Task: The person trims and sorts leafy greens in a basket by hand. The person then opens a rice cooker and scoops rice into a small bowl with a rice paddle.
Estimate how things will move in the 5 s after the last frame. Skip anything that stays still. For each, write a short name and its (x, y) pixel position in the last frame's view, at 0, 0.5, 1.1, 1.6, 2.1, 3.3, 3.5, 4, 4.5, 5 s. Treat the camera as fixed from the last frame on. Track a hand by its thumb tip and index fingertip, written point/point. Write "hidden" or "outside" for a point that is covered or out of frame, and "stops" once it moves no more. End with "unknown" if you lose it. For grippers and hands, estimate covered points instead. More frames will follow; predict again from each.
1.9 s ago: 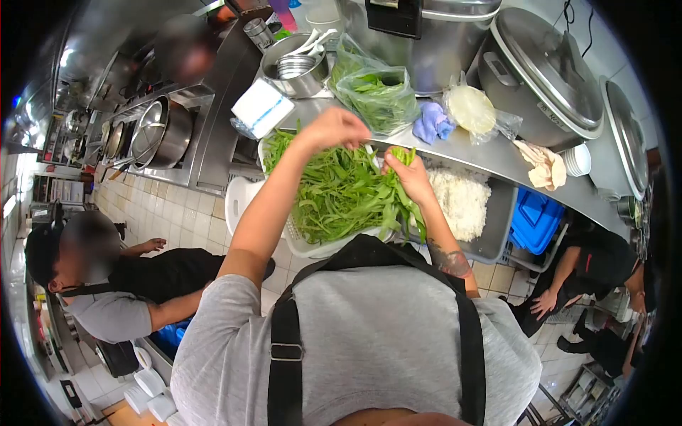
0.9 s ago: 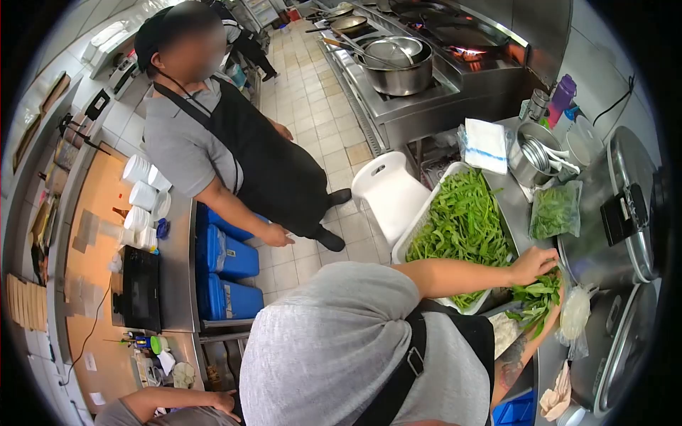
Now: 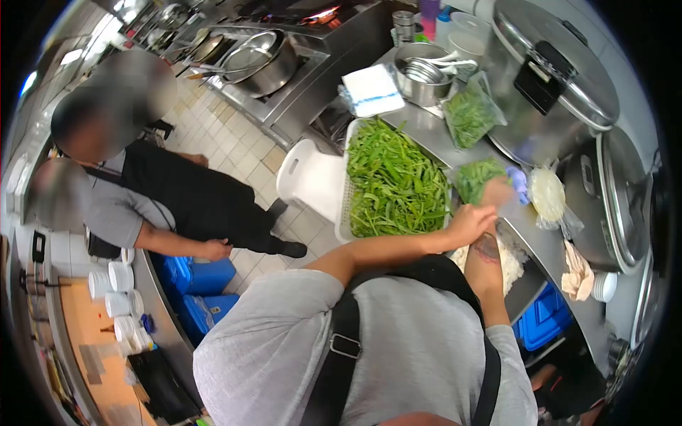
white basket of leafy greens: (394, 183) (394, 183) (394, 183) (394, 183) (394, 183) (392, 193) (387, 196) stops
open clear plastic bag of greens: (480, 179) (487, 178) (482, 155) (483, 144) (488, 151) stops
handful of leafy green stems: (476, 184) (487, 196) hidden hidden hidden hidden hidden hidden hidden hidden
left hand: (494, 214)/(490, 212) (485, 175)/(483, 174) (482, 154)/(482, 156) (461, 37)/(449, 30) (453, 38)/(439, 19) (346, 186)/(337, 191) (339, 189)/(331, 193) (330, 176)/(340, 182) (352, 163)/(368, 178) (354, 172)/(366, 189)
right hand: (489, 178)/(489, 178) (491, 184)/(492, 185) (480, 154)/(487, 157) (481, 137)/(483, 140) (500, 156)/(505, 148) (445, 201)/(453, 202) (433, 206)/(439, 209) (445, 215)/(442, 218) (456, 213)/(455, 212) (393, 226)/(396, 228)

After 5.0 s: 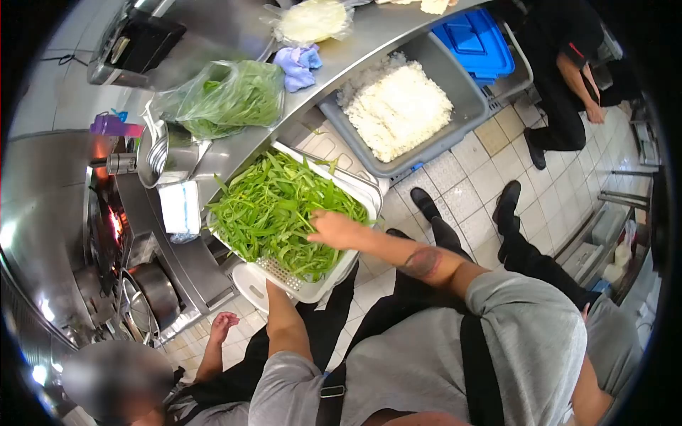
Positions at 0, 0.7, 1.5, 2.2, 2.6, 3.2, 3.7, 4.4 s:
white basket of leafy greens: (290, 218) (329, 255) (486, 206) (479, 121) (477, 114) (469, 118) stops
left hand: (254, 250)/(278, 239) (285, 302)/(295, 293) unknown
right hand: (310, 231)/(316, 226) (348, 224)/(351, 209) (535, 165)/(515, 159) (537, 105)/(522, 108) (530, 87)/(516, 93) (523, 82)/(506, 85) stops

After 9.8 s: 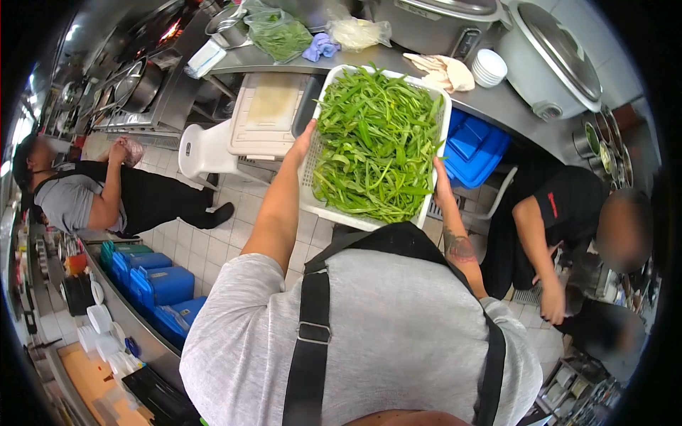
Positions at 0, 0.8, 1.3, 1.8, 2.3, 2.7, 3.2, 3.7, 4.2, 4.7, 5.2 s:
white basket of leafy greens: (377, 146) (368, 156) (250, 151) (256, 133) (274, 119) stops
open clear plastic bag of greens: (281, 34) (281, 34) (281, 34) (281, 34) (281, 34) (298, 12) (296, 24) (295, 51) stops
smaller clear plastic bag of greens: hidden hidden (284, 29) (284, 29) (284, 29) (284, 29) (281, 29) (282, 52) stops
left hand: (314, 120)/(312, 129) (302, 147)/(316, 152) (195, 159)/(208, 159) (207, 133)/(218, 138) (226, 111)/(235, 117) (243, 55)/(234, 50) (271, 25)/(264, 20) (264, 38)/(249, 22) (252, 129)/(253, 126) (246, 96)/(249, 101) (211, 108)/(215, 110)
right hand: (437, 159)/(432, 157) (423, 151)/(419, 146) (294, 128)/(297, 130) (291, 113)/(303, 118) (284, 25)/(295, 9) outside/(313, 3) (296, 7)/(303, 10) (288, 33)/(304, 17) (275, 131)/(276, 131) (276, 128)/(274, 124) (275, 133)/(276, 130)

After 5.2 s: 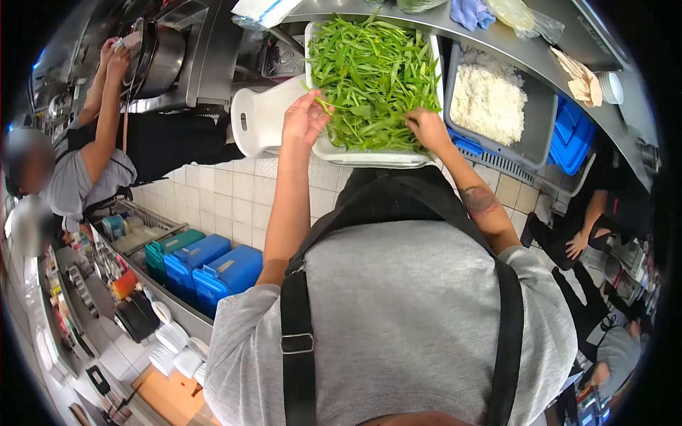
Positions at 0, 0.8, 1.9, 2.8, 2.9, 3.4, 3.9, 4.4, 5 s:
left hand: (311, 92)/(318, 93) (335, 113)/(332, 115) (386, 147)/(383, 135) (357, 121)/(362, 109) (351, 121)/(356, 112) (339, 126)/(340, 118) (354, 147)/(360, 141) (369, 94)/(372, 92) (361, 121)/(357, 118)
right hand: (409, 123)/(408, 118) (416, 90)/(411, 90) (398, 124)/(382, 114) (408, 145)/(397, 138) (405, 141)/(396, 135) (401, 88)/(403, 86) (408, 60)/(409, 58) (422, 62)/(421, 66) (420, 112)/(429, 112)

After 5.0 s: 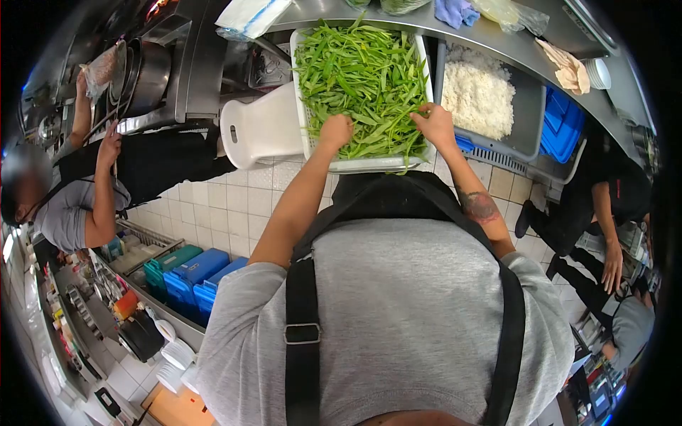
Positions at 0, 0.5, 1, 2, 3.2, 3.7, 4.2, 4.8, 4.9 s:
left hand: (353, 127)/(348, 124) (335, 96)/(346, 92) (366, 116)/(367, 117) (379, 121)/(383, 126) (371, 133)/(369, 134) (359, 81)/(366, 69) (340, 78)/(341, 73) (287, 25)/(299, 30) (288, 29)/(301, 34)
right hand: (412, 114)/(420, 113) (380, 113)/(379, 110) (382, 99)/(383, 100) (384, 128)/(386, 128) (381, 61)/(356, 52) (388, 75)/(361, 53) (390, 65)/(364, 53) (387, 77)/(373, 55) (388, 73)/(374, 50)

